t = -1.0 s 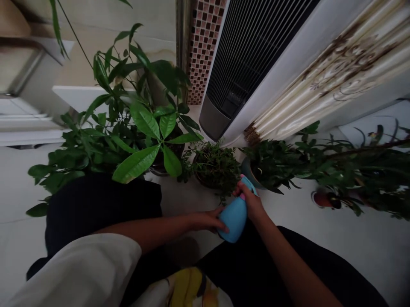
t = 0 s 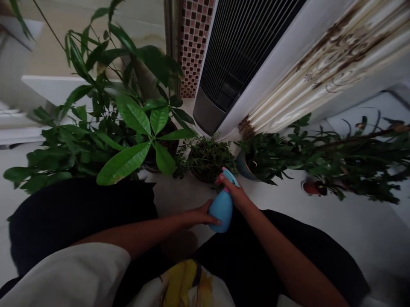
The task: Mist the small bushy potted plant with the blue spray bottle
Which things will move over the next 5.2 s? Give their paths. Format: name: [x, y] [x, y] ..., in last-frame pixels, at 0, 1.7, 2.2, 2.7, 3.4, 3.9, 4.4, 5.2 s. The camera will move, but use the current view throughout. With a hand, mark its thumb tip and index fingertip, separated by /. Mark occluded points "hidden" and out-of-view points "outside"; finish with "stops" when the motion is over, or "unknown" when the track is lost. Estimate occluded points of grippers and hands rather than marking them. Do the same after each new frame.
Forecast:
blue spray bottle: [222, 205] hidden hidden hidden [246, 193] [211, 181] [201, 188] [191, 194]
left hand: [222, 224]/[220, 202] [222, 185]/[228, 187] [217, 183]/[221, 185] [217, 183]/[222, 186] [241, 222]/[241, 142] [223, 170]/[207, 137] unknown

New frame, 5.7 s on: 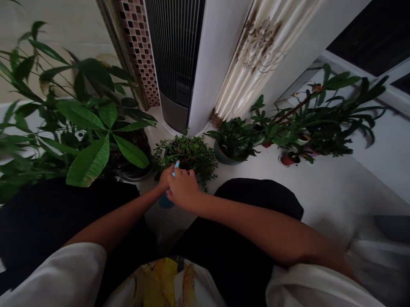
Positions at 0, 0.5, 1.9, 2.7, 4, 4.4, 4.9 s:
blue spray bottle: [173, 182] [177, 177] [178, 181] [180, 177] [179, 187] [180, 183] [180, 188]
right hand: [168, 190]/[169, 177] [161, 203]/[163, 191] [168, 212]/[167, 206] [168, 215]/[167, 211] [173, 223]/[170, 217] [172, 222]/[169, 217] [170, 221]/[166, 218]

